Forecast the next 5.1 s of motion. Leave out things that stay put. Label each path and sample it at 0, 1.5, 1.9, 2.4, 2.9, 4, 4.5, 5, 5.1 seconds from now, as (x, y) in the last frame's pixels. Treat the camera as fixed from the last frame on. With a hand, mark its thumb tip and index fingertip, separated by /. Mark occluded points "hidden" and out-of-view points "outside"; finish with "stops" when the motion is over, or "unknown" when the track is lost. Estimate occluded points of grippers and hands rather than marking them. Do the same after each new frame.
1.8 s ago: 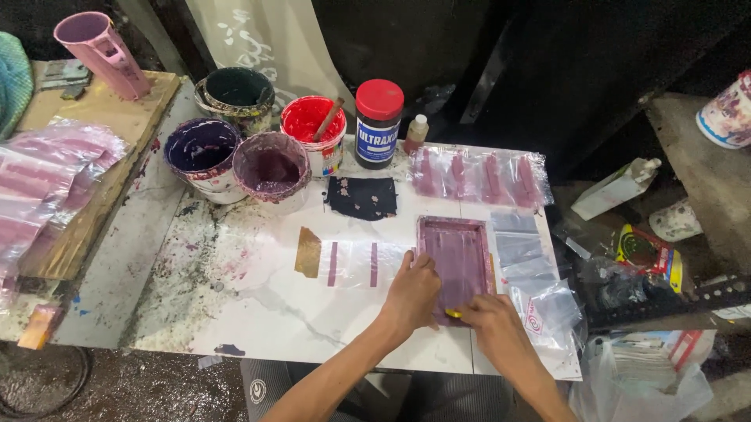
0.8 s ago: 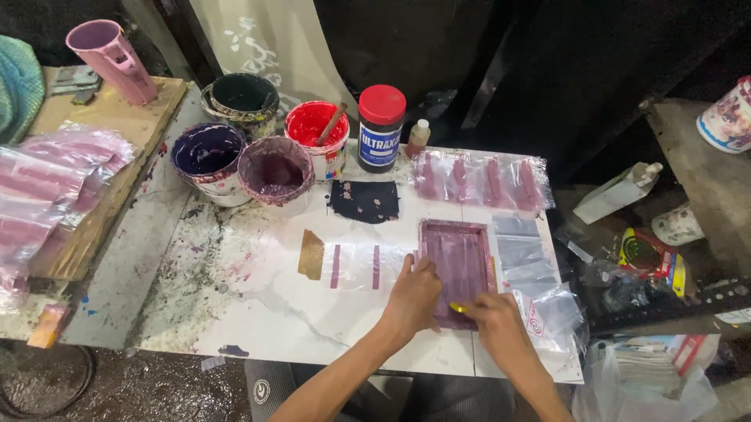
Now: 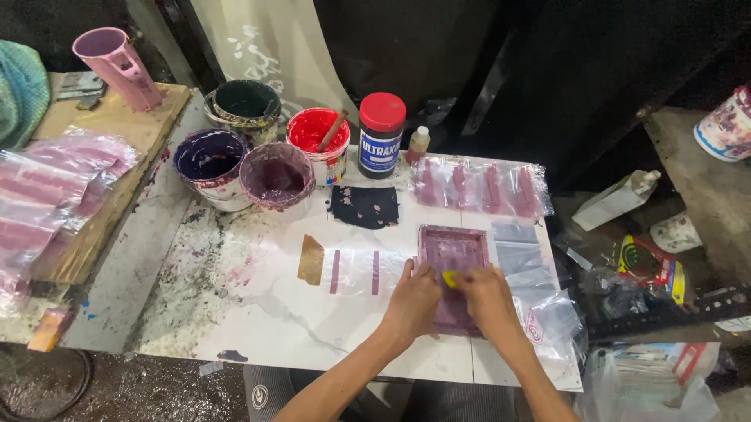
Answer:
small yellow squeegee: (452, 279) (467, 259) (452, 239) (455, 293) (450, 241) (460, 246) (463, 311) (458, 244) (452, 241)
right hand: (461, 284)/(451, 287) (473, 259)/(464, 255) (458, 241)/(448, 241) (473, 300)/(454, 292) (459, 241)/(448, 244) (470, 248)/(458, 249) (485, 324)/(459, 307) (466, 248)/(454, 245) (459, 241)/(448, 243)

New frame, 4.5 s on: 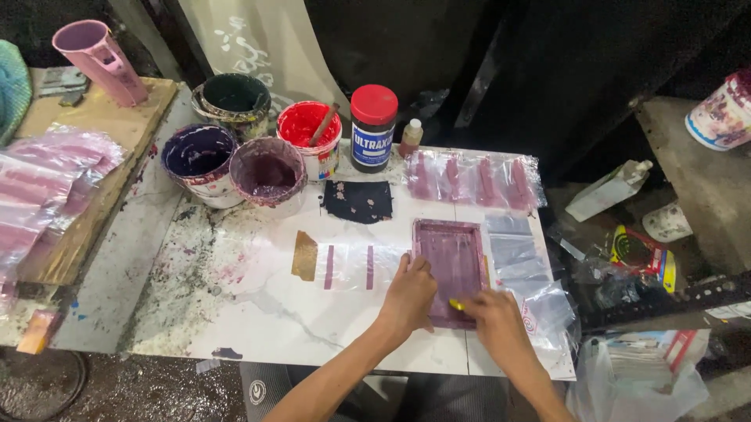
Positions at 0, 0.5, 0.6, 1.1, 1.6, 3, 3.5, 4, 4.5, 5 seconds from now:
small yellow squeegee: (458, 305) (451, 238) (446, 236) (449, 297) (454, 262) (448, 225) stops
left hand: (433, 331)/(422, 294) (428, 331)/(426, 289) (428, 332)/(426, 289) (427, 330)/(425, 288) (426, 333)/(425, 288) (380, 282)/(394, 268) (374, 281)/(382, 285) stops
right hand: (479, 317)/(454, 301) (460, 242)/(448, 240) (453, 235)/(442, 237) (464, 301)/(445, 302) (467, 264)/(451, 264) (488, 291)/(489, 271) (482, 301)/(488, 275) stops

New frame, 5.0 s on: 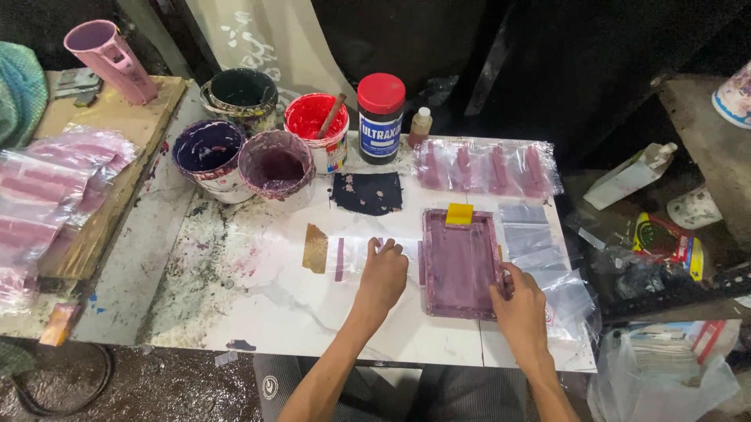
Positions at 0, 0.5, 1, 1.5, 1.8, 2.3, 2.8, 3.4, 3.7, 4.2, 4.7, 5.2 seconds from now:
small yellow squeegee: (459, 215) (459, 215) (459, 215) (450, 203) (376, 207) (296, 216) (289, 212) (301, 198) stops
purple screen printing frame: (460, 264) (464, 264) (474, 260) (465, 248) (383, 252) (296, 265) (286, 261) (293, 251) stops
clear plastic strip with purple stripes: (404, 261) (404, 261) (404, 261) (404, 261) (404, 261) (404, 261) (404, 261) (404, 261) (404, 261) (425, 237) (429, 236) (424, 223)
left hand: (386, 268)/(395, 280) (403, 267)/(414, 265) (427, 269)/(431, 260) (413, 254)/(417, 244) (347, 259)/(336, 249) (262, 269)/(255, 272) (246, 266)/(242, 267) (357, 251)/(361, 227) (396, 262)/(403, 236) (413, 260)/(418, 235) (412, 259)/(424, 244) (411, 248)/(427, 234)
right hand: (494, 287)/(500, 265) (494, 285)/(501, 264) (491, 287)/(494, 263) (475, 287)/(481, 256) (403, 291)/(404, 265) (320, 299)/(326, 281) (309, 298)/(315, 274) (482, 248)/(478, 240) (473, 250)/(474, 247) (472, 248)/(476, 243) (472, 247)/(469, 246) (477, 249)/(474, 241)

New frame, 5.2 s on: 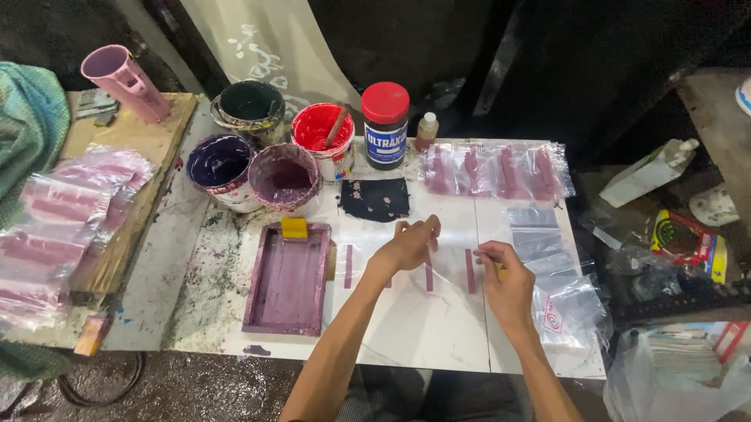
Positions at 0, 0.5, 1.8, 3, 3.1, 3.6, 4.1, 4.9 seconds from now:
clear plastic strip with purple stripes: (411, 270) (407, 269) (431, 277) (455, 255) (467, 238) (498, 191) (503, 186) (503, 186)
left hand: (419, 255)/(435, 241) (369, 249)/(381, 231) (359, 260)/(360, 244) (371, 235)/(380, 231) (379, 222)/(387, 217) (414, 180)/(423, 172) (401, 205)/(406, 195) (387, 248)/(393, 238)
right hand: (484, 259)/(480, 252) (488, 254)/(491, 252) (505, 266)/(515, 252) (514, 255)/(514, 243) (523, 240)/(525, 229) (548, 187)/(547, 180) (539, 193)/(538, 188) (459, 269)/(449, 258)

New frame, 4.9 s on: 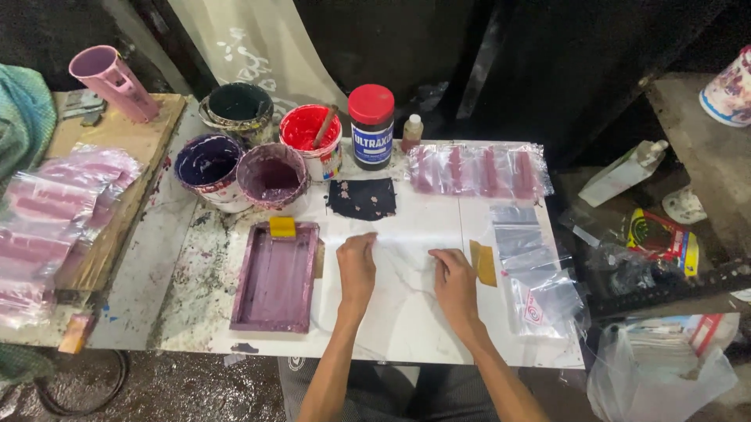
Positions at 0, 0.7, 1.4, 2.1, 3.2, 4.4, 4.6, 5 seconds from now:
black cloth rag: (361, 198) (405, 253) (399, 245) (367, 236) (347, 269) (416, 261) (438, 285) (465, 290)
left hand: (370, 243)/(376, 234) (382, 267)/(390, 252) (357, 260)/(361, 261) (312, 243)/(311, 227) (314, 243)/(310, 226) (348, 236)/(343, 217) (345, 236)/(338, 217) (351, 237)/(345, 217)
right hand: (439, 262)/(429, 252) (404, 274)/(391, 252) (380, 274)/(361, 257) (363, 261)/(340, 247) (363, 288)/(338, 279) (413, 296)/(398, 267) (447, 324)/(421, 287) (458, 325)/(446, 287)

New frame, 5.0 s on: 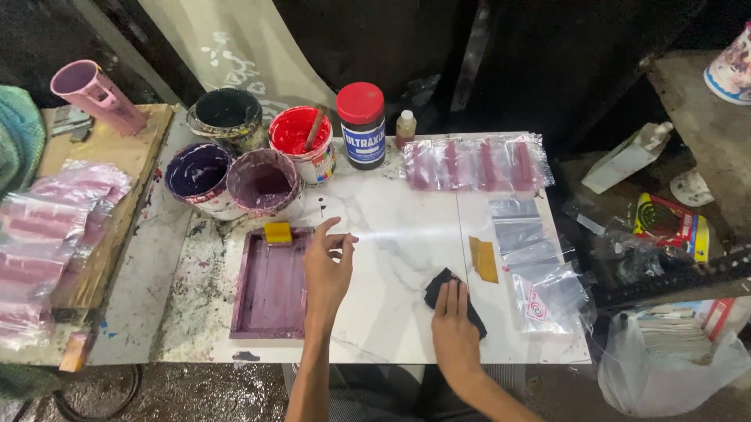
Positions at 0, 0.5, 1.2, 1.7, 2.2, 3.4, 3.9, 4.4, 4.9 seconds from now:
black cloth rag: (454, 304) (428, 276) (405, 254) (467, 241) (430, 248) (458, 293) (454, 265) (366, 270) (365, 295)
left hand: (347, 239)/(340, 219) (383, 240)/(373, 218) (375, 236)/(365, 216) (371, 240)/(360, 219) (374, 241)/(364, 220) (356, 244)/(355, 222) (334, 241)/(332, 219) (302, 238)/(302, 217) (314, 235)/(316, 215)
right hand: (462, 322)/(449, 284) (423, 282)/(411, 266) (400, 267)/(381, 251) (460, 246)/(465, 226) (420, 259)/(414, 232) (440, 309)/(438, 289) (438, 280)/(434, 262) (352, 289)/(341, 278) (350, 319)/(345, 319)

